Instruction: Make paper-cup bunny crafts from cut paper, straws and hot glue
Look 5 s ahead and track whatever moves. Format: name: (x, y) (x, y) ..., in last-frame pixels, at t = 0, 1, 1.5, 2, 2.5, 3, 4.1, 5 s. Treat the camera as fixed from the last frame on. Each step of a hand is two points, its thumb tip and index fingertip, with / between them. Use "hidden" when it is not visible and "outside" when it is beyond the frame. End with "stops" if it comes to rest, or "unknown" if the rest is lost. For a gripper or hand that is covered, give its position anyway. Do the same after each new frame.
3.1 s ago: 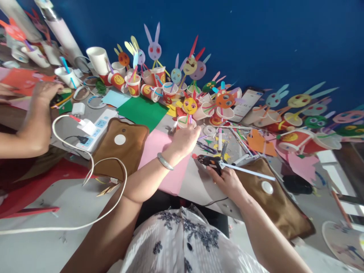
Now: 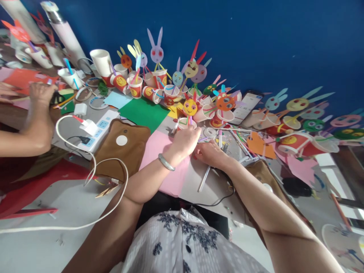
small red paper circle: hidden (210, 145) (212, 146) (211, 145) (213, 143) (216, 140) (211, 145) (211, 144)
left hand: (193, 132)/(196, 133) (192, 134)/(195, 134) (193, 134)/(195, 135) (192, 135)/(195, 135) (191, 135)/(195, 135) (193, 134)/(195, 134) (195, 137)/(196, 139) (196, 140)/(197, 140)
right hand: (198, 153)/(198, 157) (210, 142)/(213, 142) (212, 143)/(213, 144) (212, 145)/(210, 143) (212, 141)/(211, 141) (215, 139)/(216, 140) (213, 144)/(211, 145) (210, 143)/(210, 139)

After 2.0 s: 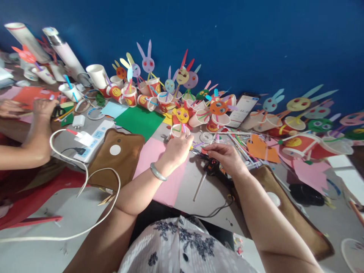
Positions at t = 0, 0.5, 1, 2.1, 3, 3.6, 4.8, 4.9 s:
red paper-cup bunny with yellow face and straws: (180, 130) (180, 129) (180, 129) (183, 132) (184, 133) (184, 132) (186, 134) (186, 135)
left hand: (185, 142)/(189, 141) (184, 141)/(189, 141) (186, 140)/(189, 140) (188, 144)/(190, 145) (189, 146)/(192, 146) (187, 145)/(191, 144) (190, 148)/(193, 147) (190, 148)/(193, 148)

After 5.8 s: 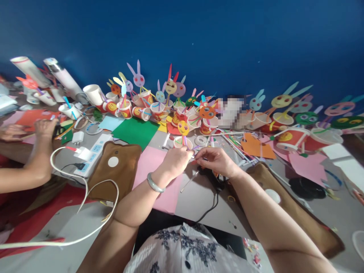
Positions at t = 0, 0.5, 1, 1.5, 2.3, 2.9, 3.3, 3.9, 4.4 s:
right hand: (195, 160)/(196, 159) (200, 156)/(202, 156) (200, 155)/(197, 155) (200, 155)/(196, 153) (199, 156)/(195, 155) (197, 156)/(195, 156) stops

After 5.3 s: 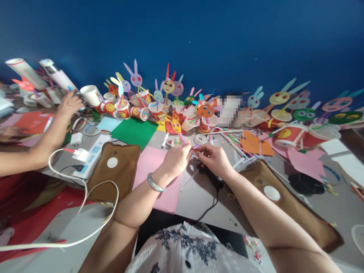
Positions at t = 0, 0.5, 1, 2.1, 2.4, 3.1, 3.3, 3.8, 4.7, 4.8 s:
red paper-cup bunny with yellow face and straws: (180, 141) (180, 141) (181, 142) (183, 141) (183, 142) (182, 141) (182, 142) (183, 144) (190, 151) (191, 151)
left hand: (192, 149)/(191, 153) (191, 150)/(191, 153) (190, 148)/(190, 151) (193, 149)/(191, 153) (192, 149)/(191, 153) (193, 149)/(191, 152) (192, 149)/(191, 151) (192, 149)/(193, 152) (191, 147)/(194, 146) (192, 147)/(194, 146)

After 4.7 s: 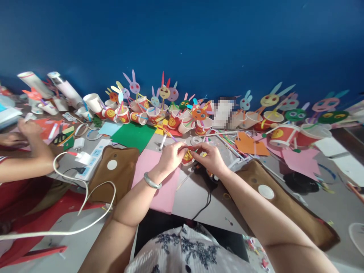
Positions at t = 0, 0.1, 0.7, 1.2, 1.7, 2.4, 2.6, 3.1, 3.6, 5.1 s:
red paper-cup bunny with yellow face and straws: (185, 152) (186, 152) (188, 155) (185, 150) (185, 147) (186, 136) (186, 134) (185, 136) (186, 138) (181, 143)
left hand: (186, 148)/(189, 147) (186, 148)/(189, 147) (190, 149)/(191, 149) (187, 149)/(190, 148) (185, 148)/(192, 136) (177, 142)/(172, 135) (179, 136)/(166, 127) (185, 140)/(180, 133) (188, 143)/(184, 136) (174, 131)/(178, 135)
right hand: (190, 151)/(191, 150) (189, 151)/(191, 150) (191, 150)/(192, 152) (192, 148)/(191, 149) (194, 146)/(194, 146) (204, 138)/(204, 140) (206, 138)/(206, 140) (204, 139)/(204, 142) (199, 143)/(199, 145) (190, 150)/(192, 149)

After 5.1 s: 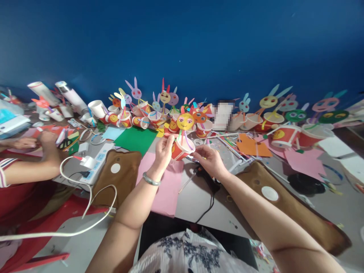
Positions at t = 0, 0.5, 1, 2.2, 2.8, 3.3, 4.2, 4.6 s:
red paper-cup bunny with yellow face and straws: (183, 146) (183, 147) (180, 156) (178, 160) (178, 159) (178, 158) (179, 155) (179, 154)
left hand: (175, 134)/(179, 138) (178, 136)/(179, 138) (179, 144)/(178, 143) (182, 154)/(184, 148) (181, 154)/(182, 153) (179, 150)/(178, 144) (181, 167)/(181, 147) (181, 164)/(181, 147)
right hand: (191, 153)/(194, 152) (193, 153)/(191, 148) (194, 160)/(186, 156) (188, 160)/(187, 161) (192, 161)/(186, 159) (192, 160)/(185, 158) (192, 159)/(187, 155) (194, 159)/(187, 154)

